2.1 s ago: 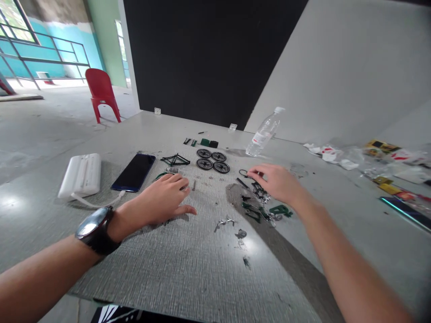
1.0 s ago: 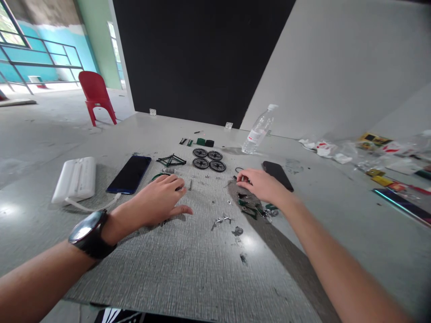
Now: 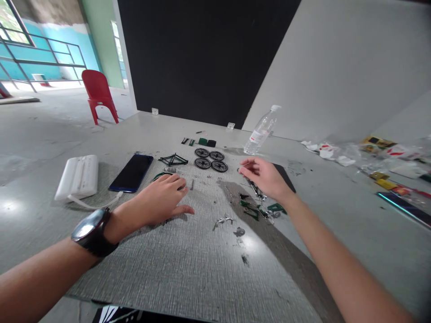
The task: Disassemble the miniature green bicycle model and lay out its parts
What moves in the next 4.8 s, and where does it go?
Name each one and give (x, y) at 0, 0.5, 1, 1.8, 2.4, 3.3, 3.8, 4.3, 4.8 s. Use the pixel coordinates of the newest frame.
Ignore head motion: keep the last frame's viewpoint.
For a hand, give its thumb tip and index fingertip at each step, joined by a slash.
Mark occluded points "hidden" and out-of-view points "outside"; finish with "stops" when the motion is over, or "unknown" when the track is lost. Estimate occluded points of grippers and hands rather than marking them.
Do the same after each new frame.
thin silver metal rod: (239, 171) (221, 180) (233, 185) (220, 188) stops
right hand: (240, 170)/(241, 168) (221, 185)/(219, 178) (234, 178)/(232, 179) (222, 182)/(219, 181) (219, 185)/(220, 180) (228, 188)/(231, 183) (223, 186)/(225, 182) stops

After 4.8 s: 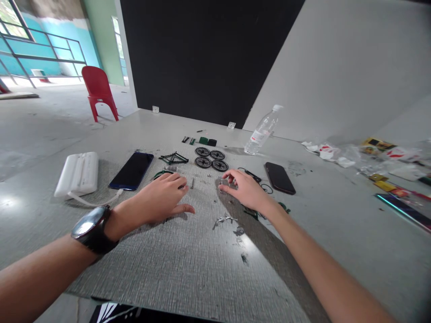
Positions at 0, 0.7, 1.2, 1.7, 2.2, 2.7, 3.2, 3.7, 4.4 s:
thin silver metal rod: hidden hidden hidden hidden (242, 184) (240, 187) (241, 179) (226, 183) (228, 188)
right hand: (221, 185)/(223, 181) (220, 186)/(223, 181) (221, 186)/(224, 179) (221, 186)/(224, 180) (250, 173)/(252, 178) (238, 189)/(242, 192) (241, 177)/(244, 182) (229, 180)/(234, 185) (228, 187)/(231, 185)

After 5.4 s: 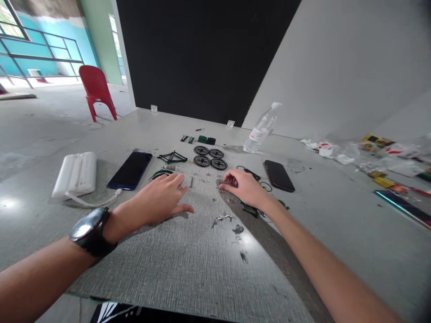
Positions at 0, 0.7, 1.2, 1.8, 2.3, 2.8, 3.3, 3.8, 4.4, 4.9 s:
short silver metal pin: hidden hidden hidden hidden hidden hidden (239, 185) (240, 187) (234, 175) (199, 189)
right hand: (220, 185)/(225, 183) (220, 184)/(224, 182) (219, 184)/(224, 182) (219, 183)/(224, 181) (218, 184)/(224, 180) (221, 182)/(225, 180) (248, 168)/(246, 174) (239, 188)/(246, 191) (237, 175)/(235, 180) (210, 192)/(201, 197)

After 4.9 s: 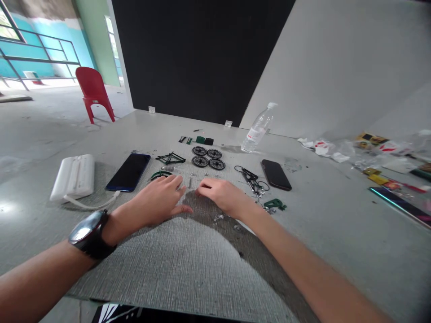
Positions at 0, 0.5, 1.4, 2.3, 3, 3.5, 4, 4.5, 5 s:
short silver metal pin: (197, 189) (200, 190) (193, 185) (191, 184) stops
short silver metal pin: hidden hidden hidden hidden hidden hidden (240, 183) (241, 184) (237, 169)
right hand: (209, 192)/(199, 197) (206, 198)/(201, 193) (198, 197)/(191, 186) (196, 196)/(190, 184) (195, 195)/(189, 183) (202, 187)/(196, 176) (249, 173)/(252, 177) (242, 181)/(244, 186) (240, 169)/(236, 171)

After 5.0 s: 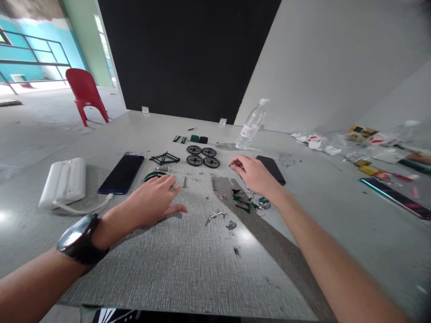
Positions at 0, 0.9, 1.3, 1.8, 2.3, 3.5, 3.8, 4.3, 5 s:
short silver metal pin: (230, 166) (191, 184) (193, 184) (192, 188) (189, 187) (190, 183) stops
right hand: (234, 166)/(230, 168) (195, 184)/(191, 188) (198, 182)/(193, 185) (199, 191)/(194, 194) (204, 189)/(190, 190) (206, 188)/(192, 189) (204, 189)/(191, 190) (199, 189)/(188, 189) (199, 189)/(187, 188)

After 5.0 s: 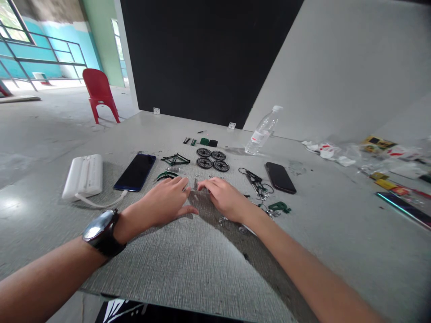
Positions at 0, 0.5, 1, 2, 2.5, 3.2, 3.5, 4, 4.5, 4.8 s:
left hand: (197, 211)/(189, 193) (195, 211)/(189, 193) (195, 212)/(188, 193) (197, 212)/(186, 193) (216, 230)/(210, 216) (216, 233)/(204, 226) (217, 232)/(203, 226) (216, 233)/(200, 227) stops
right hand: (210, 192)/(198, 190) (208, 192)/(196, 190) (209, 192)/(197, 189) (251, 167)/(244, 165) (257, 192)/(256, 193) (256, 200)/(258, 200) (252, 204)/(253, 202) (252, 197)/(255, 201) (252, 191)/(254, 195) (256, 192)/(256, 194)

